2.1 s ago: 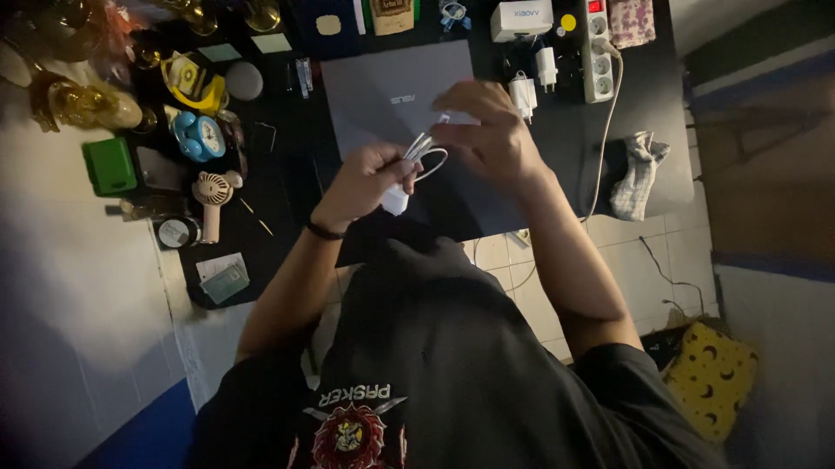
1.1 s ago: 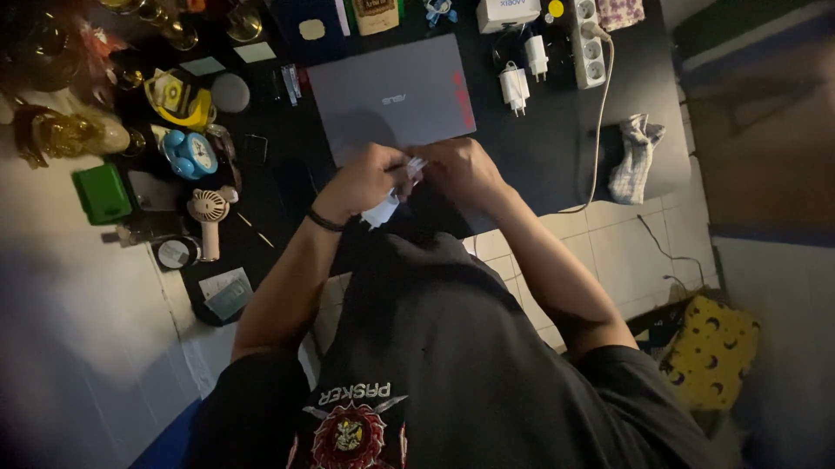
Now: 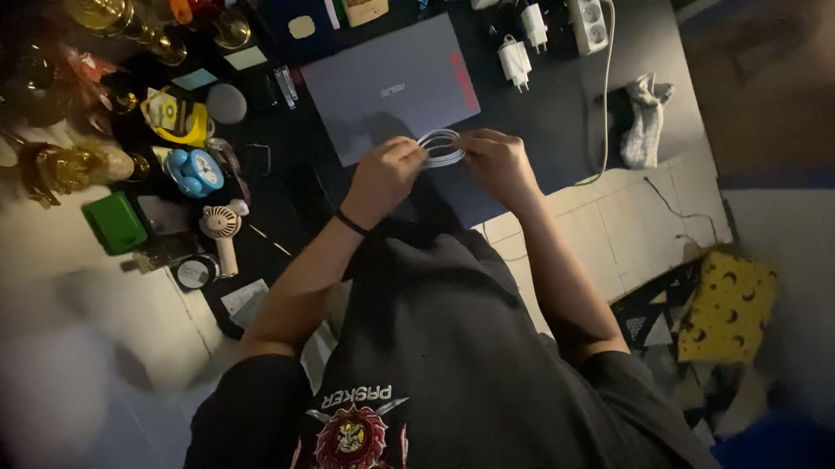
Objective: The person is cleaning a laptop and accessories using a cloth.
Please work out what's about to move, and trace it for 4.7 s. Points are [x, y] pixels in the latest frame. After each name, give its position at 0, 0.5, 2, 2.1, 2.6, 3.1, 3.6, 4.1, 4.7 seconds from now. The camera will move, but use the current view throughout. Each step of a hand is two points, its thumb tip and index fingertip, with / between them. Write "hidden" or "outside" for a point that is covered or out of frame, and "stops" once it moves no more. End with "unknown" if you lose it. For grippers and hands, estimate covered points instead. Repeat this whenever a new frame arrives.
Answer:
white charger with coiled cable: [431, 152] [497, 120] [572, 99] [570, 114] [544, 114] [503, 105] [483, 103] [477, 107] [484, 109]
left hand: [423, 160]/[421, 155] [491, 138]/[489, 135] [567, 111]/[566, 110] [576, 115]/[566, 110] [545, 110]/[548, 98] [511, 95]/[509, 86] [491, 96]/[487, 88] [486, 100]/[482, 89] [492, 107]/[488, 98]
right hand: [464, 153]/[455, 142] [518, 115]/[516, 105] [617, 66]/[625, 50] [626, 72]/[629, 51] [590, 84]/[579, 70] [540, 82]/[529, 75] [517, 81]/[507, 79] [511, 92]/[505, 82] [509, 93]/[508, 89]

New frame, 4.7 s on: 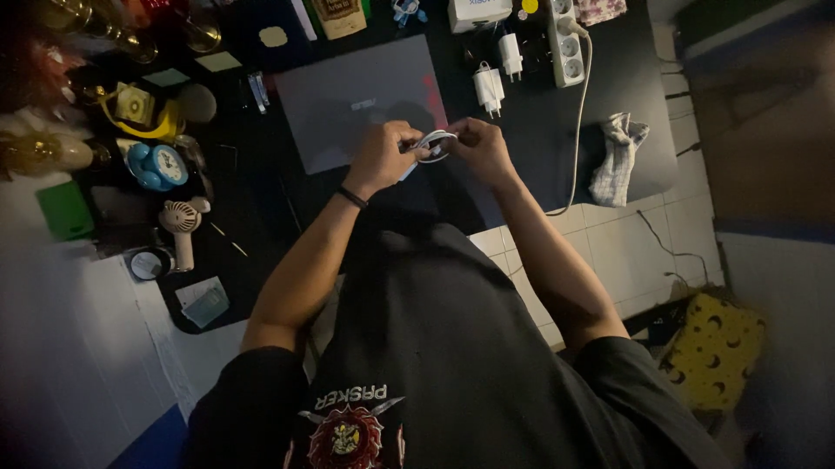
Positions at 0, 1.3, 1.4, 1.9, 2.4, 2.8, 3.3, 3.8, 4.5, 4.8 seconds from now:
white charger with coiled cable: [421, 154] [421, 154] [420, 154] [431, 154] [498, 139] [538, 129] [544, 117] stops
left hand: [428, 154]/[425, 144] [429, 149]/[423, 139] [430, 149]/[424, 141] [440, 146]/[436, 139] [509, 124]/[498, 123] [541, 116]/[529, 111] [541, 104]/[531, 104] [520, 123]/[521, 114] [513, 127]/[515, 108] [514, 125]/[511, 102]
right hand: [446, 140]/[446, 136] [451, 139]/[457, 118] [453, 138]/[464, 117] [471, 138]/[471, 131] [481, 168]/[511, 143] [530, 143]/[550, 128] [543, 125]/[551, 116] [532, 133]/[551, 119] [537, 133]/[557, 114] [538, 130]/[561, 111]

